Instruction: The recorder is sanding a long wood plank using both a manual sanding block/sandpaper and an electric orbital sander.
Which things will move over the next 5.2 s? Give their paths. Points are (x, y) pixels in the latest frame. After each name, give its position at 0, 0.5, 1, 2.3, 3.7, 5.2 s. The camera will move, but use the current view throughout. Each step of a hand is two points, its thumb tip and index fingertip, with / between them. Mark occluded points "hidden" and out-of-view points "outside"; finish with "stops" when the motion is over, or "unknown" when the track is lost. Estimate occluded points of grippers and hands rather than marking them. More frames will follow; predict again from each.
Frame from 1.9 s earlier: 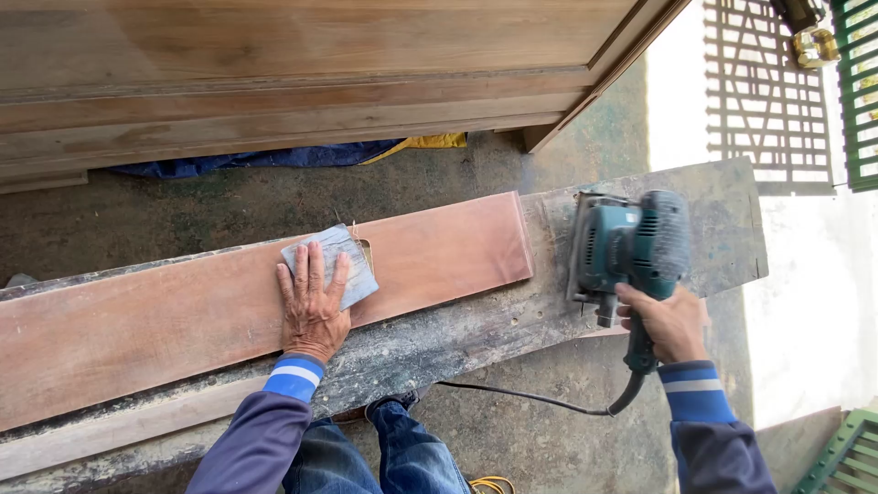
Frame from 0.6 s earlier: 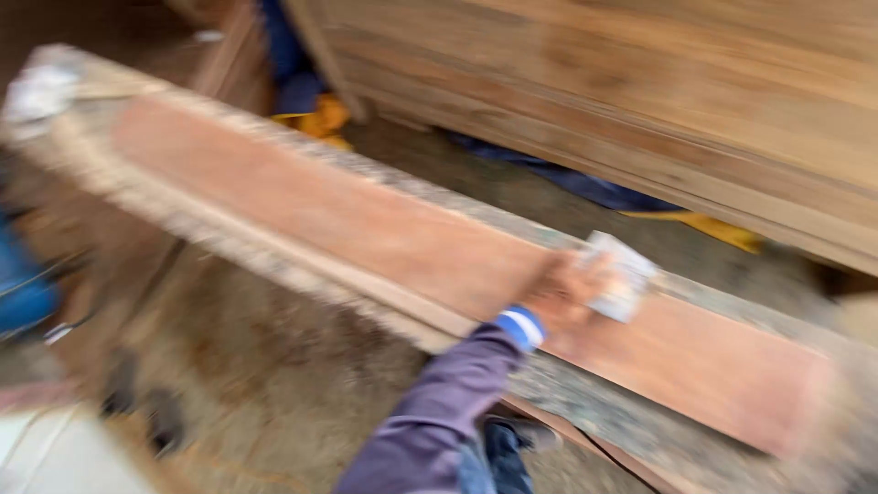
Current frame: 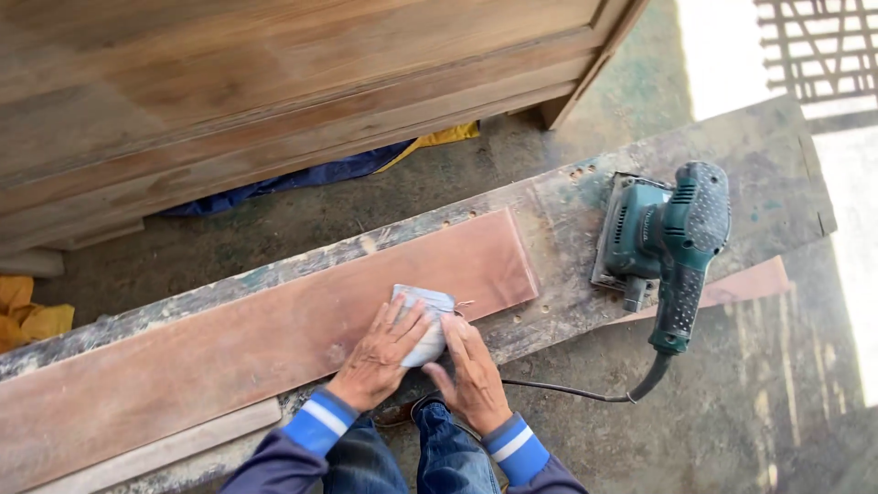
pale blue sandpaper sheet: (423, 322) (320, 320) (311, 301) (308, 295) (310, 297) (311, 307)
folded brown sandpaper: (454, 318) (396, 332) (382, 301) (406, 305) (505, 256) (419, 235)
long reddish wood plank: (240, 360) (224, 324) stops
left hand: (400, 357)/(429, 315) (334, 365)/(333, 310) (321, 341)/(324, 292) (320, 333)/(322, 283) (313, 328)/(323, 285) (325, 351)/(323, 294)
right hand: (433, 363)/(446, 315) (412, 347)/(416, 306) (391, 309)/(395, 285) (406, 320)/(424, 294) (490, 266)/(504, 254) (418, 246)/(425, 222)

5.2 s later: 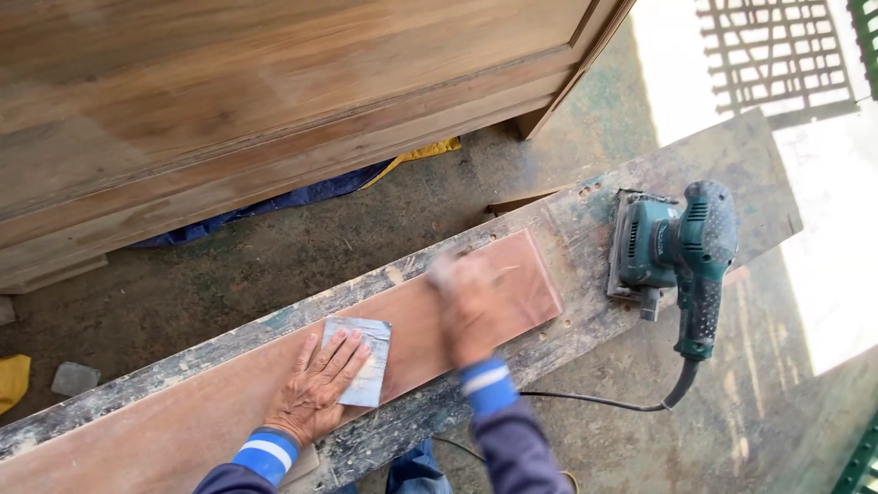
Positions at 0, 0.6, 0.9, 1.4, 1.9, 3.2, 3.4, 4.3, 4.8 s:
pale blue sandpaper sheet: (354, 361) (358, 357) (402, 345) (486, 329) (494, 323) (364, 309) (191, 411) (130, 441) (137, 440)
folded brown sandpaper: (450, 272) (431, 353) (543, 308) (599, 380) (608, 394) (570, 432) (479, 394) (215, 415) (216, 414)
left hand: (373, 406)/(366, 346) (376, 405)/(369, 345) (411, 381)/(416, 334) (467, 361)/(508, 324) (468, 359)/(508, 311) (379, 347)/(372, 298) (203, 444)/(200, 395) (142, 481)/(144, 426) (147, 477)/(150, 424)
right hand: (454, 286)/(461, 262) (436, 367)/(436, 343) (547, 335)/(546, 314) (607, 391)/(598, 374) (617, 408)/(613, 387) (576, 447)/(570, 426) (476, 425)/(487, 396) (237, 425)/(216, 402) (229, 423)/(224, 397)

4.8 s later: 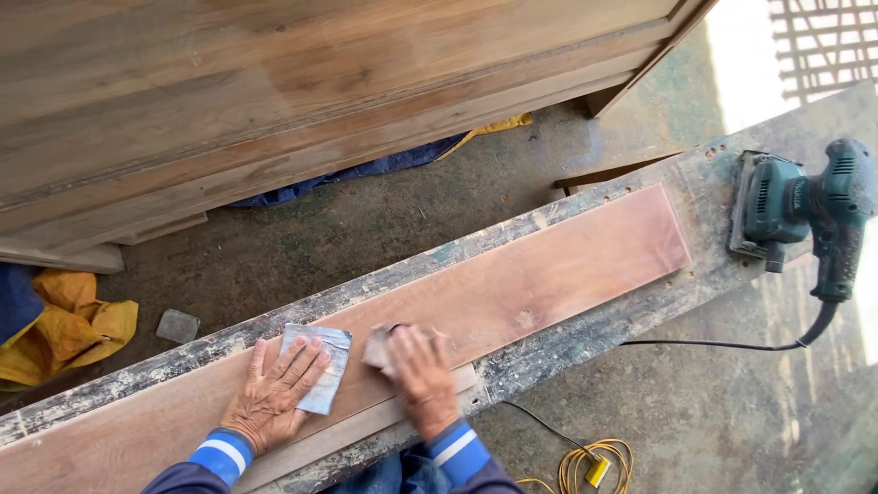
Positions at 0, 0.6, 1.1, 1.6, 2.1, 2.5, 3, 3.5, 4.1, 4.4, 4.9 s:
pale blue sandpaper sheet: (314, 368) (311, 364) (316, 365) (318, 365) (320, 363) (316, 370) (530, 270) (495, 330) (488, 316) (323, 360) (334, 367)
folded brown sandpaper: (388, 347) (492, 324) (478, 325) (457, 295) (463, 277) (399, 336) (623, 338) (620, 404) (654, 365) (589, 278) (608, 282)
left hand: (321, 402)/(328, 353) (321, 402)/(327, 351) (321, 403)/(328, 351) (324, 400)/(330, 351) (322, 402)/(331, 350) (325, 406)/(330, 357) (521, 301)/(546, 257) (493, 367)/(511, 322) (449, 327)/(493, 320) (325, 393)/(334, 350) (332, 394)/(340, 357)
right hand: (398, 357)/(396, 332) (482, 340)/(487, 324) (478, 334)/(474, 320) (449, 301)/(450, 290) (467, 292)/(472, 262) (400, 352)/(407, 326) (639, 344)/(623, 342) (638, 416)/(621, 411) (666, 376)/(660, 363) (579, 291)/(584, 277) (596, 296)/(605, 285)

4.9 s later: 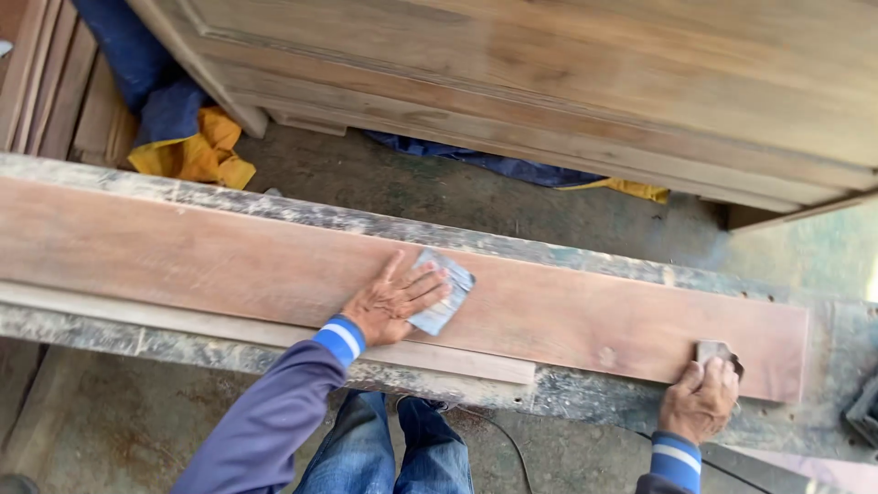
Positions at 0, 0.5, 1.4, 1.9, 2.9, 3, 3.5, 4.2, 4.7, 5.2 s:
pale blue sandpaper sheet: (438, 291) (369, 298) (615, 359) (649, 365) (729, 377) (621, 366) (655, 301) (648, 293) (576, 293) (633, 295)
folded brown sandpaper: (716, 360) (447, 276) (445, 294) stops
left hand: (423, 312)/(448, 285) (349, 319)/(379, 292) (439, 332)/(455, 275) stops
right hand: (697, 366)/(711, 362) (429, 302)/(448, 262) (595, 382)/(610, 346) (638, 376)/(651, 351) (707, 385)/(732, 369) (606, 378)/(628, 353) (632, 312)/(662, 288) (639, 315)/(654, 282) (578, 313)/(580, 275) (616, 321)/(634, 285)

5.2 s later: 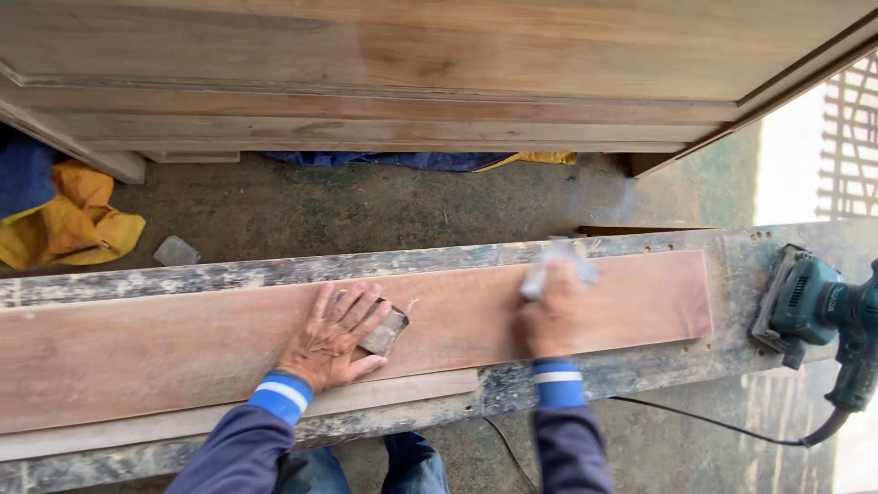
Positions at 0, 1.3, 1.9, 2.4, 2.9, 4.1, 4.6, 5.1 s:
pale blue sandpaper sheet: (557, 270) (347, 322) (389, 377) (388, 374) (328, 347) (211, 321) (230, 354) (252, 402)
folded brown sandpaper: (380, 327) (212, 380) (247, 355) (249, 359) (252, 368) (118, 346) (83, 346) (82, 355)
left hand: (385, 362)/(386, 302) (217, 423)/(222, 358) (247, 396)/(258, 330) (249, 397)/(259, 331) (252, 403)/(260, 339) (144, 388)/(119, 323) (119, 362)/(52, 332) (122, 370)/(44, 337)
right hand: (548, 298)/(556, 261) (359, 345)/(342, 305) (381, 393)/(375, 359) (386, 385)/(380, 352) (334, 381)/(305, 334) (235, 356)/(177, 320) (255, 382)/(195, 363) (273, 419)/(226, 414)

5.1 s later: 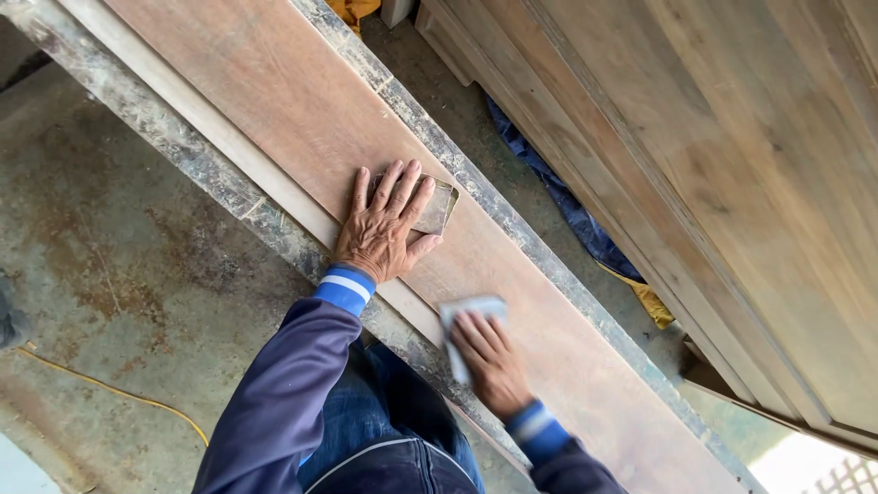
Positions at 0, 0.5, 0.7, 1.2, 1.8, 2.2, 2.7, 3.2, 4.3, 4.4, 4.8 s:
pale blue sandpaper sheet: (472, 333) (491, 344) (452, 284) (575, 338) (659, 405) (709, 430) (667, 417) (692, 422) outside outside outside
folded brown sandpaper: (431, 206) (430, 208) (433, 203) (444, 208) (544, 324) (546, 328) (545, 324) (549, 326) hidden hidden hidden
left hand: (436, 238)/(429, 176) (436, 240)/(430, 179) (438, 238)/(431, 177) (452, 240)/(444, 182) (536, 354)/(562, 304) stops
right hand: (471, 357)/(452, 326) (484, 370)/(472, 333) (450, 317)/(434, 275) (552, 358)/(566, 323) (634, 405)/(666, 392) (684, 439)/(708, 416) (644, 425)/(686, 407) (658, 421)/(704, 411) outside outside outside

